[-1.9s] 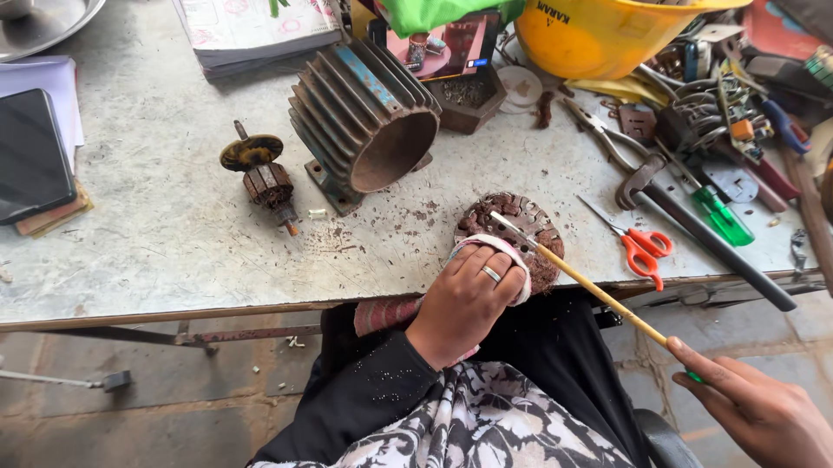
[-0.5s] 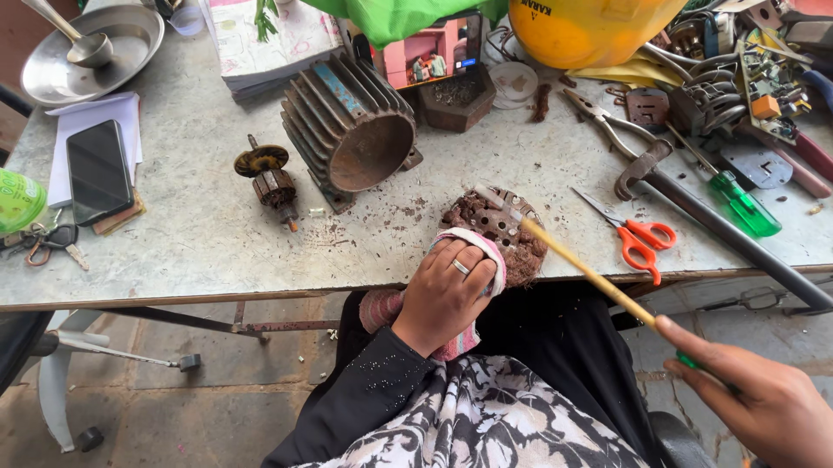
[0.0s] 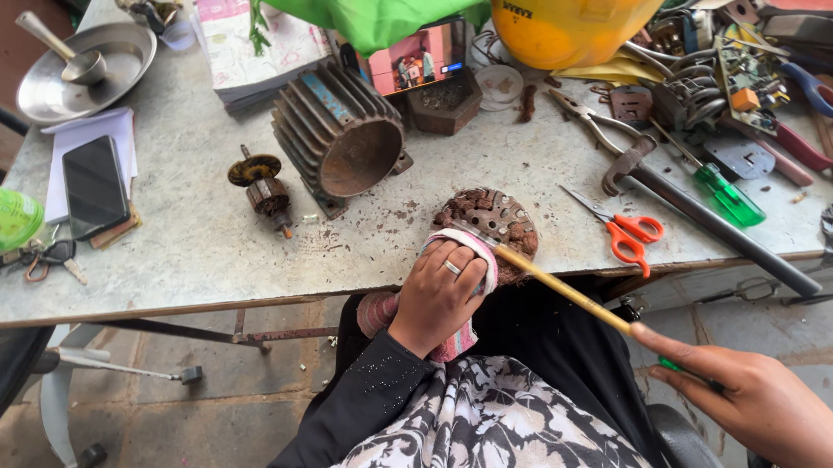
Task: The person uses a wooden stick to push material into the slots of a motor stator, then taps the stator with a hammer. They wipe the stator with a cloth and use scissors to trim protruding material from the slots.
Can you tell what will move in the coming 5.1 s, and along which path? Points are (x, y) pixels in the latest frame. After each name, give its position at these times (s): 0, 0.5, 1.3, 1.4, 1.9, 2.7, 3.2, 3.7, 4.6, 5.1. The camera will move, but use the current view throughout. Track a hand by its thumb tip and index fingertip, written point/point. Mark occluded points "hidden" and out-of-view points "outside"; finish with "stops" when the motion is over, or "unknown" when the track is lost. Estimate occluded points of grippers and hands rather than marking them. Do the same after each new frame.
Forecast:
long screwdriver with yellow shaft and green handle: (581, 299) (577, 298) (585, 284) (584, 282) (552, 282) (593, 284) (600, 261) (583, 278) (629, 299) (631, 305)
round rusty slotted stator: (487, 231) (488, 231) (486, 232) (486, 232) (487, 233) (484, 240) (481, 237) (472, 234) (494, 251) (492, 252)
left hand: (482, 285)/(484, 263) (483, 283)/(483, 262) (482, 285)/(483, 261) (483, 284)/(483, 260) (481, 286)/(482, 259) (477, 291)/(479, 268) (473, 287)/(477, 268) (471, 284)/(477, 262) (491, 299)/(499, 280) (487, 296)/(498, 275)
right hand: (661, 379)/(641, 326) (641, 371)/(629, 320) (657, 363)/(644, 314) (652, 361)/(640, 312) (627, 356)/(606, 301) (660, 345)/(647, 302) (688, 336)/(669, 285) (652, 341)/(641, 295) (726, 410)/(711, 350) (725, 410)/(711, 353)

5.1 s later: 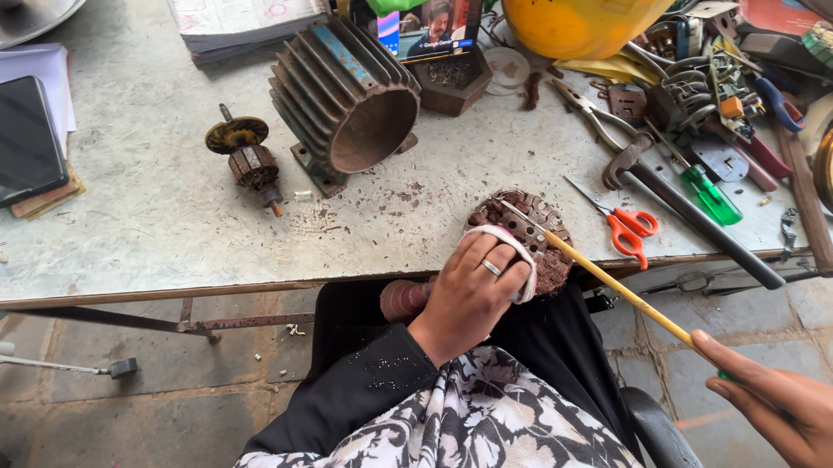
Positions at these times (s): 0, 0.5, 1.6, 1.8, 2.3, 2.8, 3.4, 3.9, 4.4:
long screwdriver with yellow shaft and green handle: (627, 294) (620, 297) (732, 168) (731, 202) (610, 174) (594, 191) stops
round rusty slotted stator: (519, 239) (521, 239) (502, 240) (501, 240) (497, 234) (502, 232) (501, 246) (459, 245) (461, 252)
pink striped cloth: (508, 243) (520, 253) (495, 260) (489, 257) (482, 258) (491, 287) (477, 301) (455, 303) (452, 306)
claw hammer with dark handle: (685, 209) (685, 209) (685, 209) (685, 209) (685, 209) (654, 198) (706, 180) (608, 263) (623, 267)
left hand: (511, 285)/(527, 264) (510, 273)/(526, 256) (478, 272)/(496, 270) (475, 282)/(490, 267) (491, 315)/(498, 274) (485, 276)/(499, 261) (425, 230)/(445, 228) (387, 124)/(430, 182) (394, 132)/(434, 187)
right hand: (715, 391)/(704, 339) (701, 400)/(684, 341) (750, 316)/(737, 274) (737, 260)/(730, 220) (644, 210)/(641, 180) (665, 217)/(670, 193) (705, 201)/(714, 186) (599, 294)/(604, 247) (593, 296)/(593, 247)

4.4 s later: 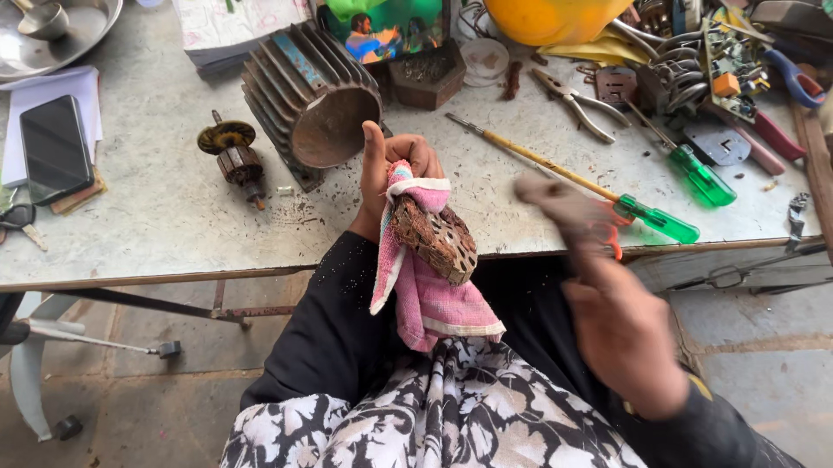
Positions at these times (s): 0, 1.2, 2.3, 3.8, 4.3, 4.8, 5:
round rusty slotted stator: (435, 241) (424, 245) (479, 213) (473, 214) (469, 214) (460, 206) (455, 195)
pink striped cloth: (424, 292) (420, 296) (439, 288) (398, 236) (425, 298) (383, 232) (383, 232)
claw hammer with dark handle: (588, 254) (571, 243) (604, 221) (578, 250) (582, 252) (597, 245) (596, 245)
left hand: (361, 125)/(407, 177) (357, 141)/(393, 188) (456, 223)/(449, 220) (476, 269)/(461, 228) (449, 269)/(451, 231) (469, 279)/(460, 214) (495, 254)/(485, 211)
right hand: (562, 283)/(557, 233) (560, 282)/(554, 223) (595, 244)/(601, 184) (572, 270)/(578, 220) (572, 265)/(581, 212) (581, 257)/(592, 204) (581, 256)/(592, 203)

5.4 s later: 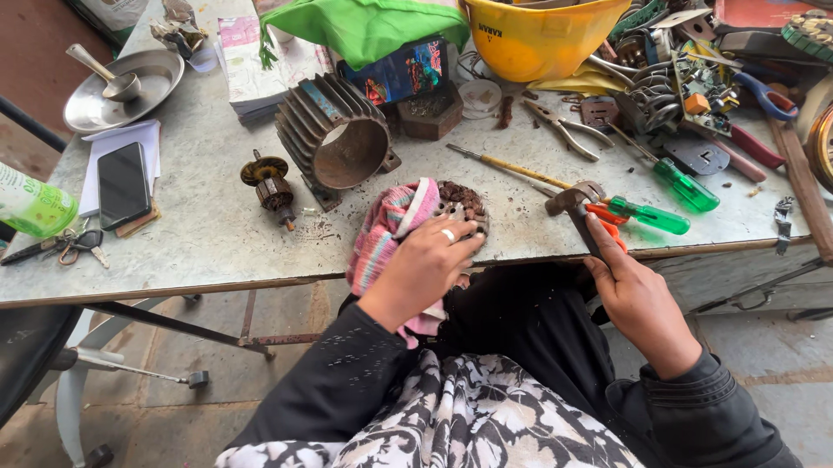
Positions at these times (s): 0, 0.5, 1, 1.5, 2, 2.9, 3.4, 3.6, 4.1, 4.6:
round rusty slotted stator: (457, 216) (442, 234) (463, 224) (478, 226) (479, 232) (481, 238) stops
pink striped cloth: (388, 231) (373, 231) (382, 233) (410, 206) (420, 198) (372, 220) (363, 219) (363, 223) stops
claw hammer with dark handle: (592, 242) (591, 244) (591, 241) (590, 240) (591, 243) (624, 236) (658, 235) (603, 255) (601, 269) (599, 257)
left hand: (466, 260)/(480, 238) (436, 294)/(447, 254) (458, 267)/(474, 232) (445, 254)/(477, 237) (451, 277)/(477, 230) (496, 189)/(479, 193) (487, 191)/(480, 194) stops
right hand: (587, 264)/(593, 214) (586, 263)/(591, 213) (586, 262)/(592, 211) (586, 261)/(592, 209) (585, 263)/(591, 212) (606, 272)/(607, 227) (597, 287)/(587, 255) (610, 293)/(599, 242) (619, 304)/(599, 245) (611, 291)/(593, 227)

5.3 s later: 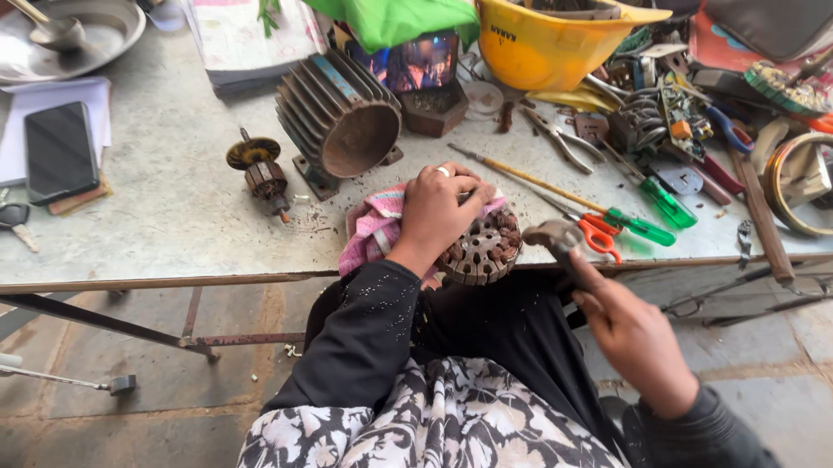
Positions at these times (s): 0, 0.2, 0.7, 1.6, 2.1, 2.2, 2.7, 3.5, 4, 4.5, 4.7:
round rusty slotted stator: (479, 244) (467, 240) (456, 238) (464, 244) (466, 247) (464, 245) (471, 240) (455, 218) (467, 215) stops
pink striped cloth: (377, 221) (369, 218) (440, 200) (410, 229) (411, 228) (409, 227) (417, 231) (446, 165) (476, 159) (487, 154) (491, 152)
claw hammer with dark handle: (577, 276) (561, 284) (545, 282) (541, 282) (539, 284) (538, 284) (543, 281) (532, 288) (545, 289) (608, 275) (552, 275)
left hand: (488, 189)/(479, 185) (471, 185)/(442, 158) (459, 208)/(416, 198) (411, 273)/(403, 260) (417, 280)/(424, 272) (427, 273)/(431, 266) (431, 269)/(440, 268) (434, 193)/(425, 172) (466, 181)/(452, 146) (466, 184)/(460, 144) (473, 183)/(466, 146)
right hand: (579, 301)/(576, 249) (560, 310)/(560, 259) (544, 310)/(544, 262) (544, 310)/(542, 260) (542, 311)/(540, 262) (540, 311)/(538, 262) (540, 311)/(543, 261) (537, 316)/(535, 266) (546, 317)/(546, 269) (605, 312)/(618, 263) (563, 303)/(557, 262)

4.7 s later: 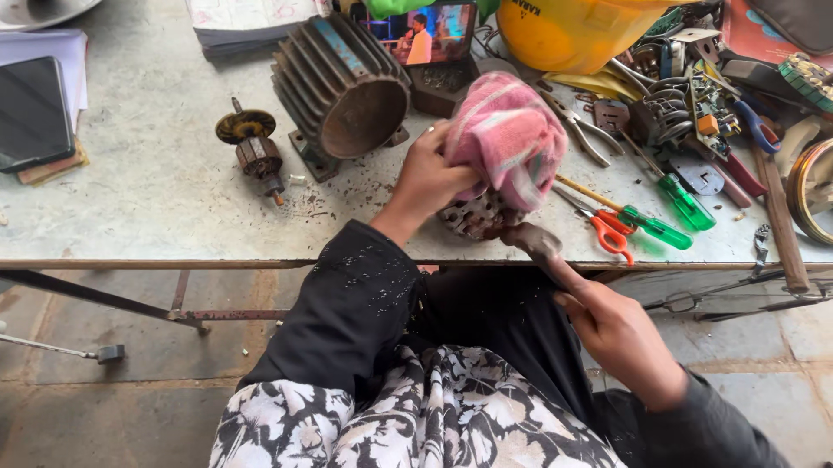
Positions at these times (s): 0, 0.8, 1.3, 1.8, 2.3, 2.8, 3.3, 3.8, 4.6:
pink striped cloth: (506, 138) (498, 133) (494, 142) (492, 137) (485, 134) (496, 136) (510, 135) (516, 138) (516, 140)
claw hammer with dark handle: (562, 274) (650, 248) (613, 264) (608, 265) (569, 272) (576, 277) (619, 249) (647, 237) (686, 209)
left hand: (486, 171)/(479, 129) (485, 164)/(467, 124) (480, 165)/(466, 130) (477, 164)/(464, 134) (474, 160)/(458, 129) (479, 167)/(475, 130) (488, 179)/(486, 135) stops
right hand: (571, 303)/(569, 261) (630, 275)/(655, 226) (572, 292)/(564, 275) (592, 282)/(578, 270) (565, 298)/(575, 250) (584, 303)/(581, 255) (626, 276)/(608, 236) (632, 261)/(625, 223) (654, 219)/(639, 214)

